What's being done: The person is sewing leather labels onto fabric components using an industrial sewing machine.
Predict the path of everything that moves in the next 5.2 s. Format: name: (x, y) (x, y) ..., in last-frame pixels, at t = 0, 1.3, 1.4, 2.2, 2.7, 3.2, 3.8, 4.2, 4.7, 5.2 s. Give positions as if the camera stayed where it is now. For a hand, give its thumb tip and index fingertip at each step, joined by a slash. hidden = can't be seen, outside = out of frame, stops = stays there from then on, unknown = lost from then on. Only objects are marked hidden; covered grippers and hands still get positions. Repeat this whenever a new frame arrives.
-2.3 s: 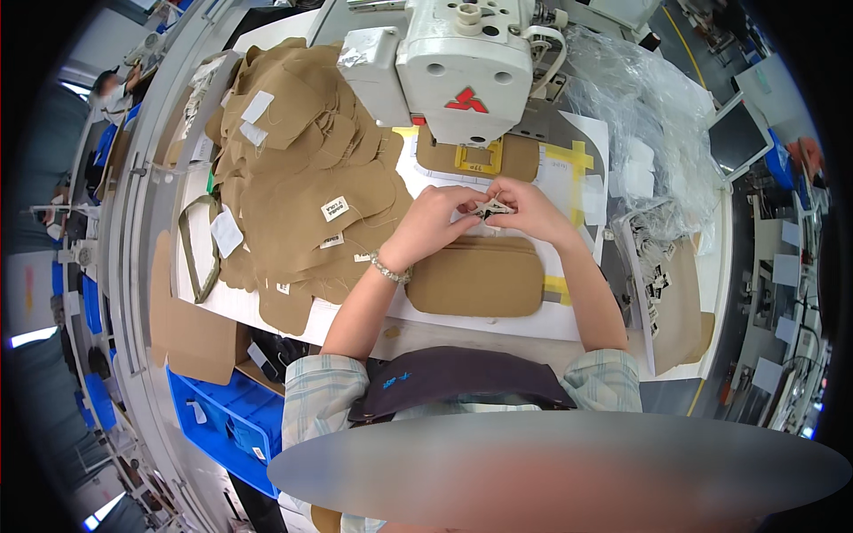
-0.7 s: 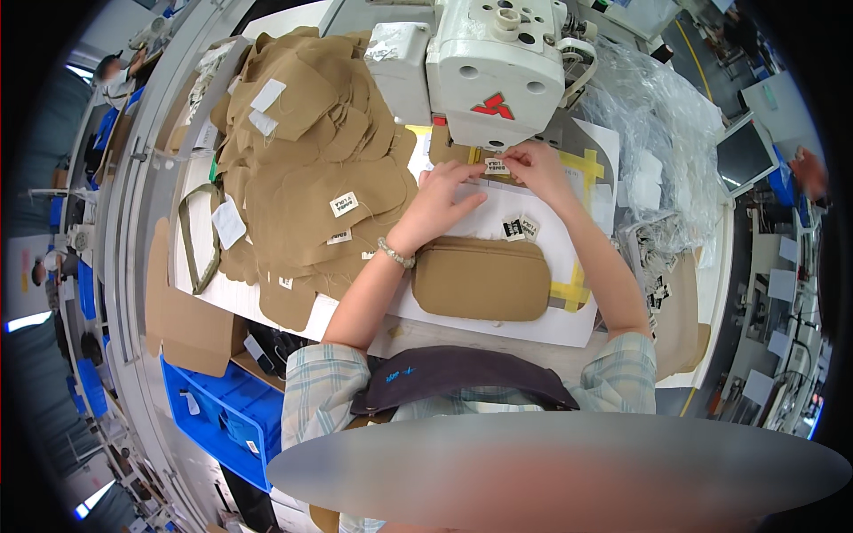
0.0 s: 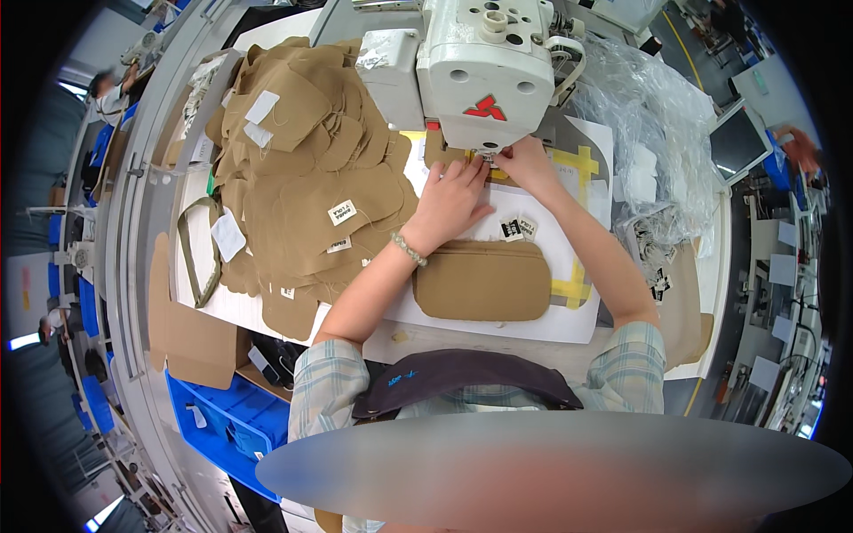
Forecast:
white printed label: (490, 159) hidden hidden (481, 162) (481, 164) (481, 164) (482, 158) (482, 154) (472, 159) hidden
left hand: (487, 209)/(483, 166) (476, 199)/(475, 162) (476, 196)/(473, 158) (455, 193)/(447, 156) (456, 192)/(447, 156) (440, 186)/(447, 157) (435, 181)/(442, 154) (442, 187)/(450, 157) (456, 192)/(464, 164) (462, 190)/(469, 163)
right hand: (494, 155)/(494, 150) (501, 186)/(486, 169) (501, 185)/(485, 168) (503, 183)/(486, 167) (502, 181)/(486, 167) (503, 183)/(486, 167) (503, 176)/(487, 159) (510, 178)/(502, 171) (498, 200)/(488, 185) (496, 202)/(488, 181)

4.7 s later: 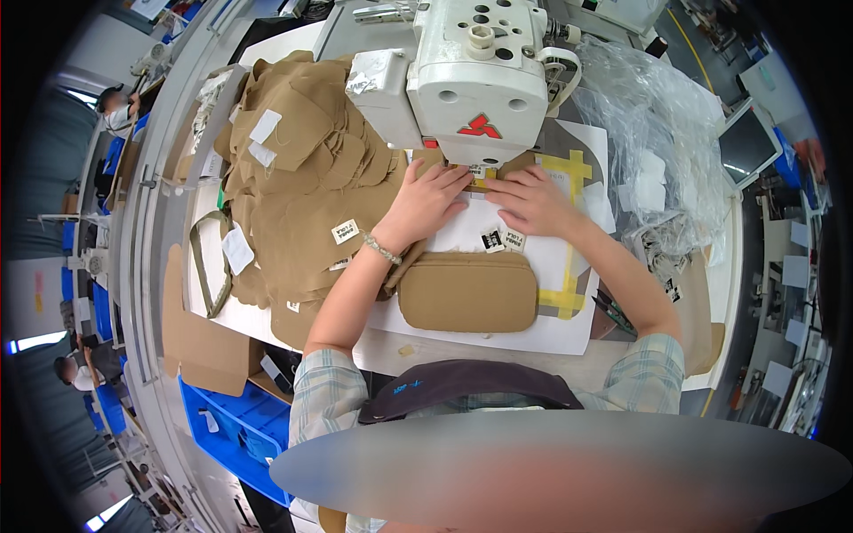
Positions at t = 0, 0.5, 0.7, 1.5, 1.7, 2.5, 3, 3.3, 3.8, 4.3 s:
left hand: (461, 206)/(468, 177) (467, 204)/(473, 176) (466, 204)/(474, 176) (467, 206)/(474, 176) (464, 208)/(471, 178) (465, 196)/(469, 171) (450, 203)/(464, 177) (441, 189)/(442, 162) (453, 188)/(441, 170) (457, 188)/(432, 155)

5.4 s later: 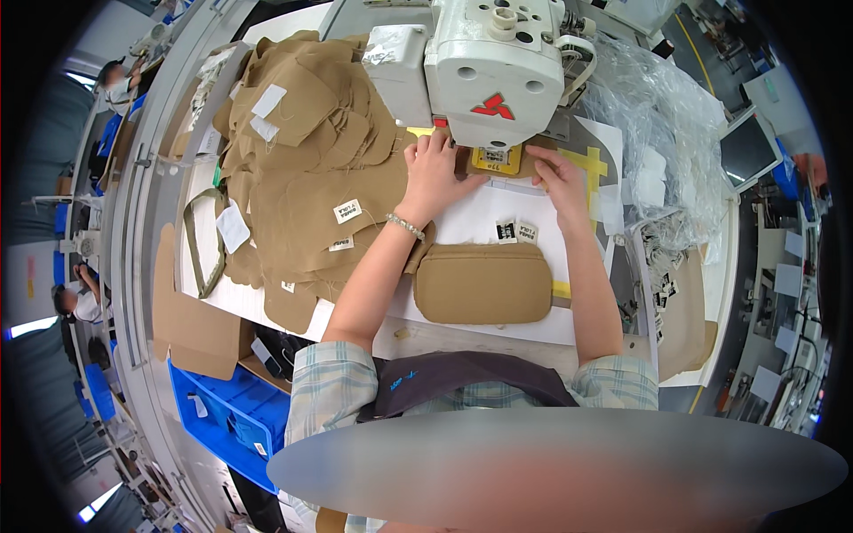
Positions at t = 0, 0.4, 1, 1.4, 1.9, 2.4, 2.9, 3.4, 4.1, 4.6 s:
white printed label: (496, 155) (496, 155) (477, 182) (479, 181) (459, 182) (380, 201) (368, 210) (341, 208) stops
tan fabric panel: (494, 160) (494, 160) (477, 176) (480, 176) (459, 177) (377, 197) (361, 206) (340, 200) stops
black thread snips: (607, 298) (607, 298) (607, 298) (611, 310) (603, 258) (478, 185) (457, 176) (583, 249) (563, 282) (563, 282)
left hand: (480, 180)/(461, 147) (458, 174)/(461, 170) (414, 192)/(431, 182) (419, 180)/(419, 167) (420, 190)/(423, 178) (344, 223)/(347, 215) (334, 229)/(337, 220) (297, 213)/(284, 195) (401, 187)/(402, 166) (413, 191)/(416, 173)
right hand: (534, 163)/(525, 148) (539, 175)/(531, 162) (604, 283)/(617, 263) (608, 317)/(620, 313) (595, 262)/(605, 260) (477, 193)/(474, 168) (465, 189)/(461, 172) (571, 247)/(583, 225) (604, 215)/(603, 196) (614, 199)/(611, 191)

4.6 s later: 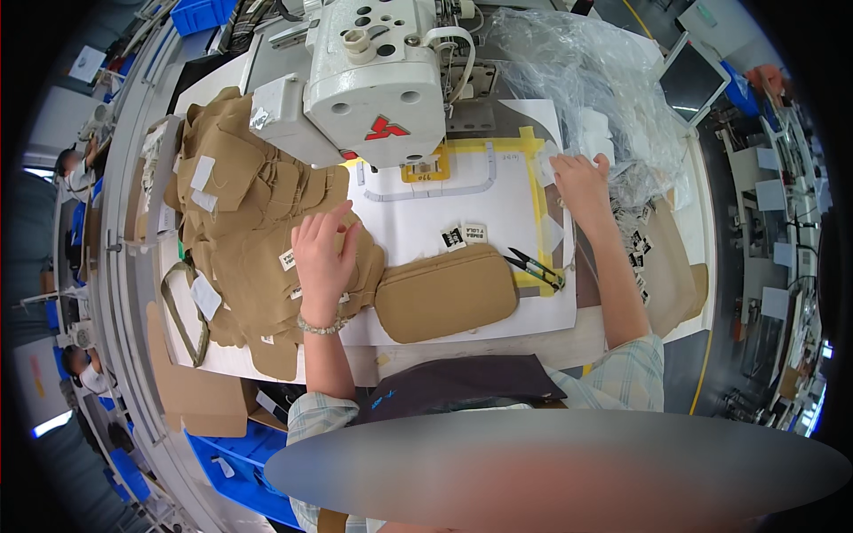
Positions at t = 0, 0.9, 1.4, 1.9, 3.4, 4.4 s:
thin white backing sheet: (550, 163) (433, 207) (442, 190) (433, 188) (427, 174) (426, 169)
left hand: (354, 224)/(351, 206) (427, 221)/(424, 184) (424, 211)/(430, 203) (429, 221)/(435, 191) (435, 229)/(427, 181) (426, 273)/(427, 245)
right hand: (562, 172)/(557, 165) (461, 202)/(460, 203) (465, 191)/(460, 177) (457, 207)/(448, 185) (460, 204)/(445, 184) (499, 270)/(494, 243)

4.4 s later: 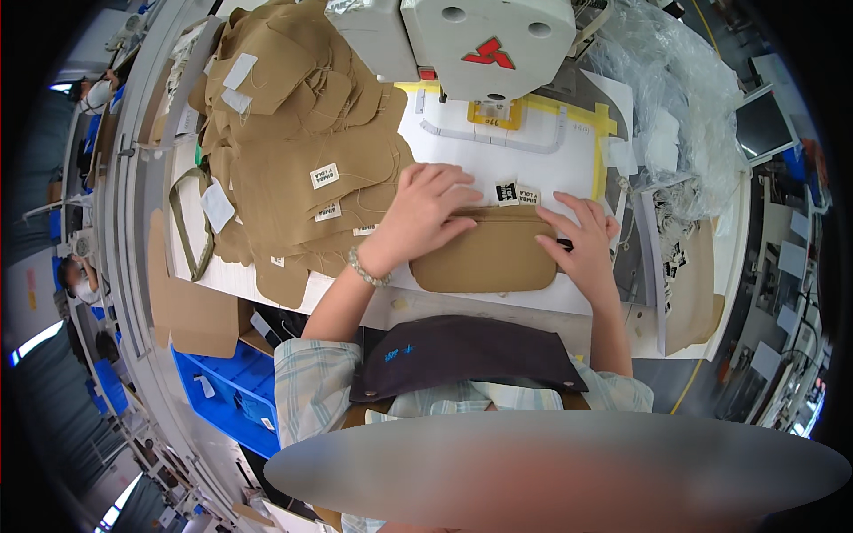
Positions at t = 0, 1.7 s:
left hand: (467, 223)/(475, 193) (535, 266)/(516, 257)
right hand: (541, 239)/(542, 210) (537, 292)/(537, 265)

